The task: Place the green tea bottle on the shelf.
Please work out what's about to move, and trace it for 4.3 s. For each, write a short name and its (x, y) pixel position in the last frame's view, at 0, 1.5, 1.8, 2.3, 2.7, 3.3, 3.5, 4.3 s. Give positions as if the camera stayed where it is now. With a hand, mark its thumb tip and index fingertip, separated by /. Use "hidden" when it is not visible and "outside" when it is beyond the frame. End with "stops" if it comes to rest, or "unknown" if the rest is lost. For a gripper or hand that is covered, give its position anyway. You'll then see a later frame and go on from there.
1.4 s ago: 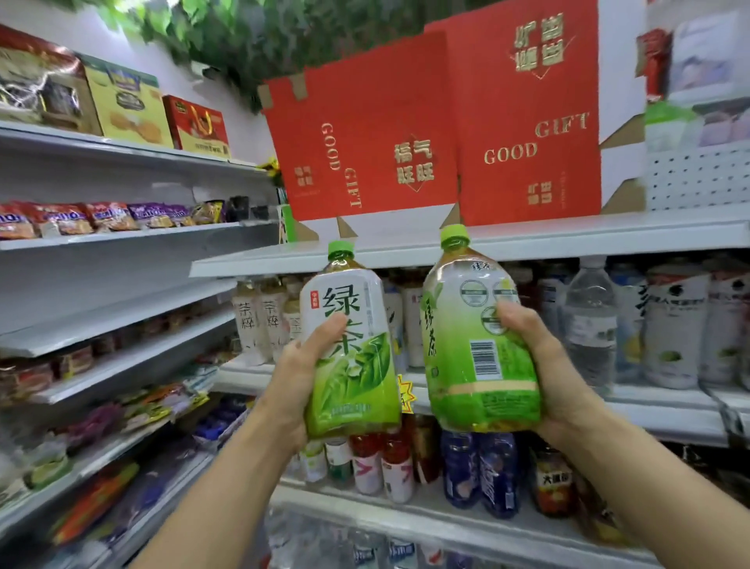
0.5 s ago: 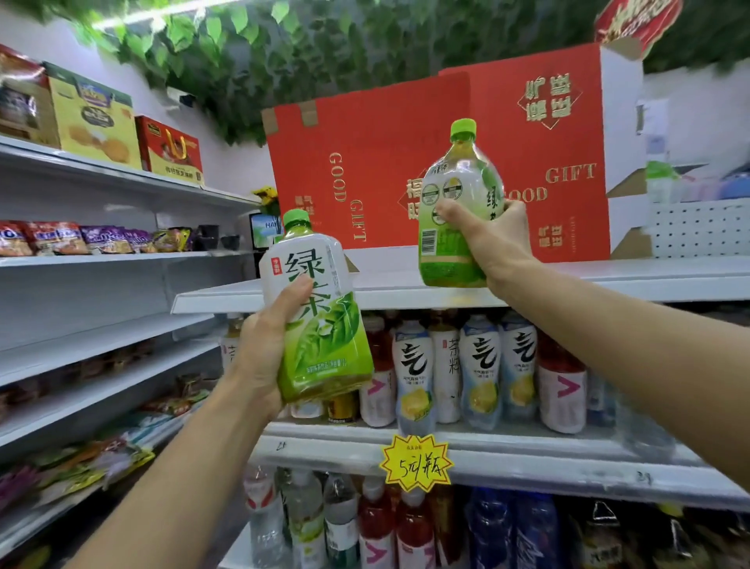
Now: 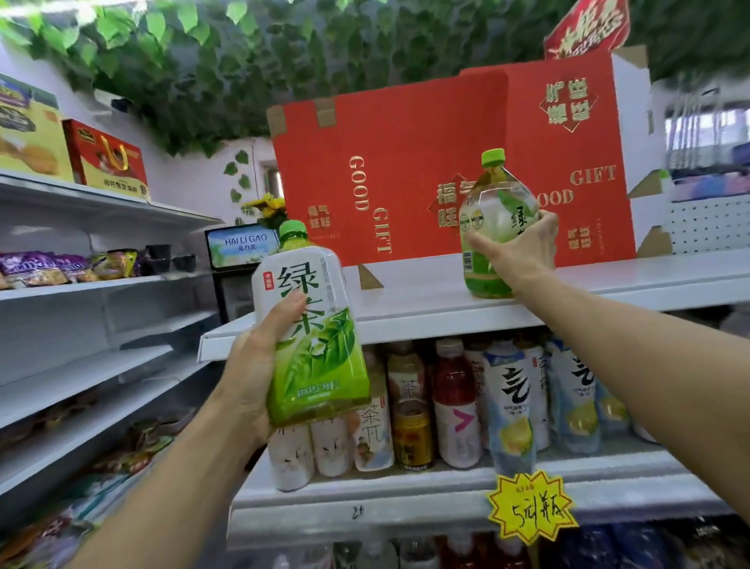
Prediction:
green tea bottle with white label: (307, 328) (309, 258) (308, 256) (308, 256) (306, 254) (296, 254) stops
green tea bottle with green label: (499, 230) (479, 232) (479, 232) (479, 232) (479, 232) (479, 232) (479, 232) (517, 231)
left hand: (309, 305)/(325, 304) (311, 276)/(295, 245) (310, 277)/(299, 248) (314, 278)/(286, 250) (335, 280)/(266, 240) (327, 271)/(254, 245) (359, 262)/(305, 213) (500, 242)/(509, 241)
right hand: (465, 231)/(527, 220) (326, 296)/(326, 263) (325, 300)/(323, 272) (324, 301)/(333, 275) (343, 290)/(352, 280) (345, 265)/(348, 237) (445, 236)/(502, 174) (526, 253)/(536, 233)

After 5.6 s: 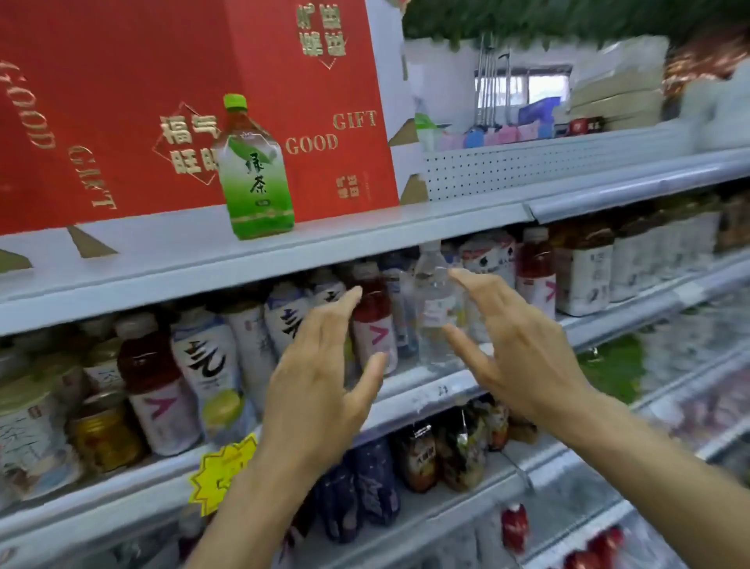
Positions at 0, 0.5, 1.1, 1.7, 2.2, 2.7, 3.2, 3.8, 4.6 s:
left hand: (386, 351)/(358, 284) (739, 501)/(683, 430) outside outside outside outside outside outside outside
right hand: (443, 326)/(449, 272) outside outside outside outside outside outside outside outside

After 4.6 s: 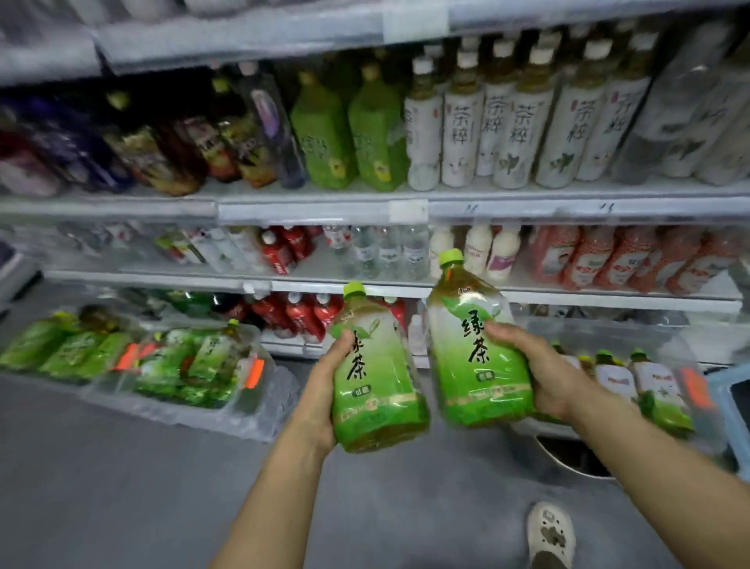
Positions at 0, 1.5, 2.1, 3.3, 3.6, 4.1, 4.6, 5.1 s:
green tea bottle with green label: (375, 373) outside outside outside outside outside outside outside
green tea bottle with green label: (475, 346) outside outside outside outside outside stops
left hand: (359, 339)/(386, 351) outside outside outside outside outside outside outside
right hand: (480, 337)/(465, 341) outside outside outside outside outside outside outside

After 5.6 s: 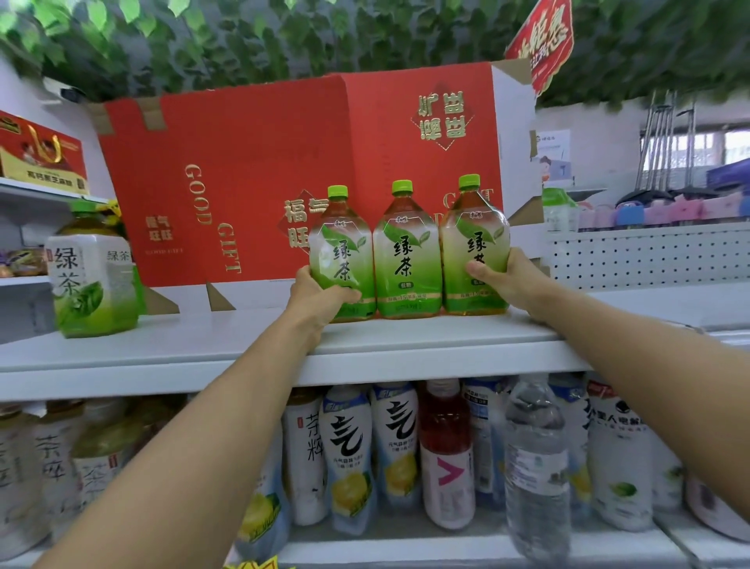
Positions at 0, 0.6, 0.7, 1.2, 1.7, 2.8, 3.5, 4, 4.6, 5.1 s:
left hand: (360, 297)/(320, 272) (421, 377)/(374, 309) (481, 450)/(422, 356) unknown
right hand: (457, 262)/(488, 265) (565, 378)/(575, 315) (632, 449)/(648, 357) unknown

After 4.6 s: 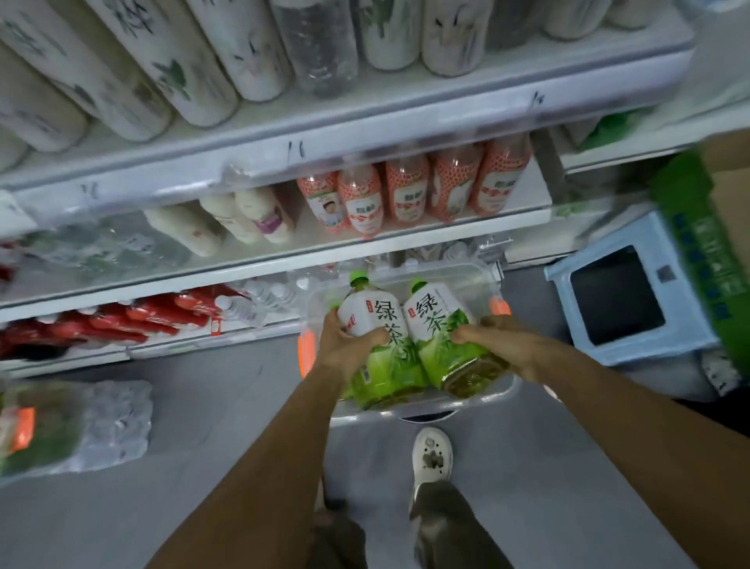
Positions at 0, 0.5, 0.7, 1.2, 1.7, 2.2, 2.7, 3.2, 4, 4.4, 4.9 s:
green tea bottle with white label: (377, 344) (162, 372) outside hidden hidden hidden hidden hidden hidden hidden hidden
green tea bottle with white label: (450, 338) (284, 321) (44, 371) hidden hidden hidden hidden hidden hidden hidden hidden
left hand: (389, 336)/(352, 310) (146, 343)/(188, 311) outside unknown
right hand: (441, 340)/(457, 339) (220, 359)/(280, 284) outside/(46, 322) unknown

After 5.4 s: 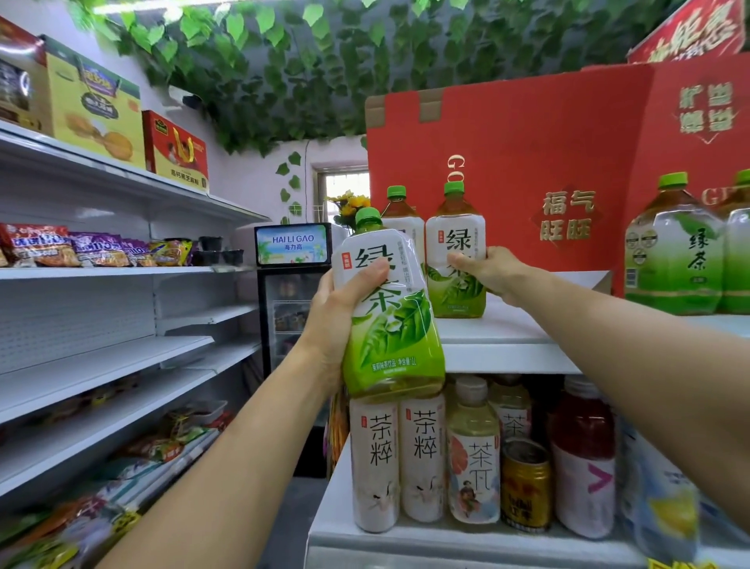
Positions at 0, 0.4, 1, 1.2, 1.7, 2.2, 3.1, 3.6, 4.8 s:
green tea bottle with white label: (386, 307) (388, 307) (422, 222) (443, 236) (404, 254) (386, 255) hidden hidden hidden
left hand: (393, 272)/(382, 268) (402, 274)/(377, 265) (391, 166)/(393, 181) (368, 212)/(364, 220) (381, 259)/(355, 248) (364, 264)/(336, 251) unknown
right hand: (448, 258)/(455, 261) (416, 286)/(413, 292) (404, 263)/(438, 222) (423, 267)/(461, 230) (381, 275)/(399, 259) (375, 298)/(391, 264) unknown

